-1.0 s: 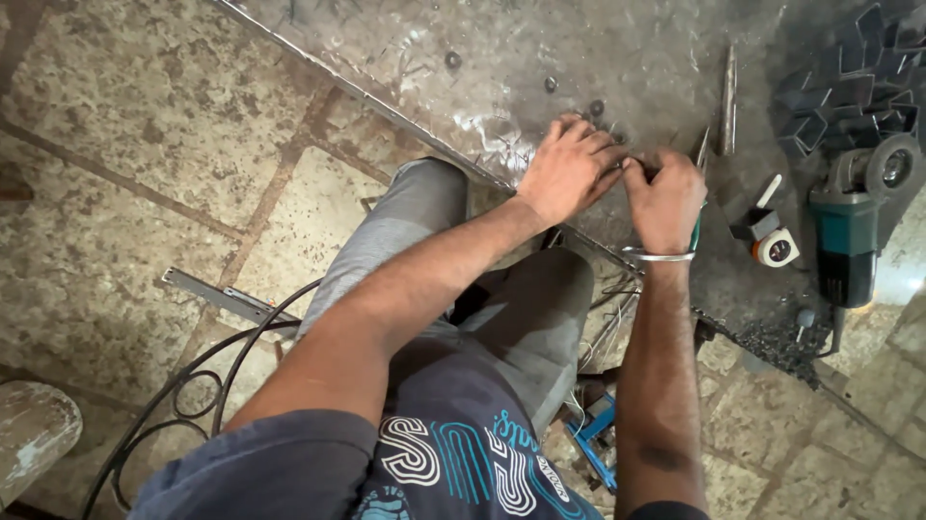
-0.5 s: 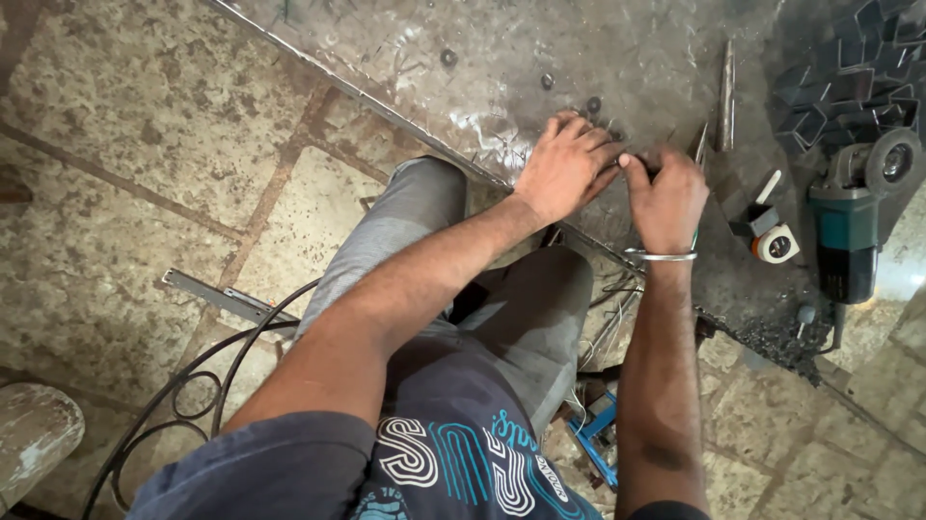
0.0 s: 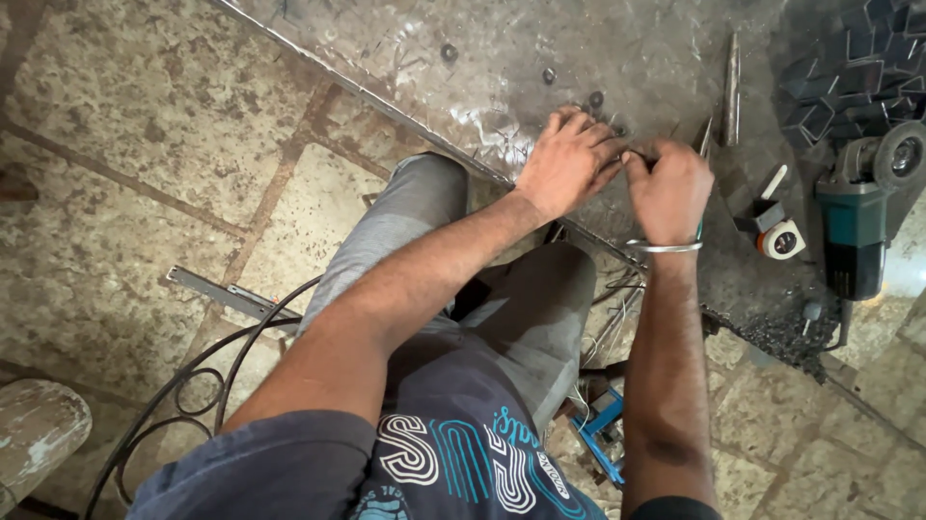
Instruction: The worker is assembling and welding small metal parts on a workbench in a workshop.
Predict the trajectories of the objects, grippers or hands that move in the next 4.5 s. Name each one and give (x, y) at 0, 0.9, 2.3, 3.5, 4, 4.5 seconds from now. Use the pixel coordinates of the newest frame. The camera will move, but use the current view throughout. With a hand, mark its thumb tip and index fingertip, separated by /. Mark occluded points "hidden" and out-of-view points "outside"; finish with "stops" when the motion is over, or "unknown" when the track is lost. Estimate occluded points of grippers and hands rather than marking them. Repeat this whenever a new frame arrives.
small dark metal piece: (637, 153) (644, 158) (650, 155) (657, 154) stops
left hand: (618, 168)/(622, 139) (623, 169)/(629, 139) (628, 165)/(634, 135) stops
right hand: (629, 153)/(644, 152) (635, 157)/(648, 155) (641, 152)/(655, 153) (650, 150)/(661, 142) (645, 149)/(661, 147) (646, 149)/(662, 152)

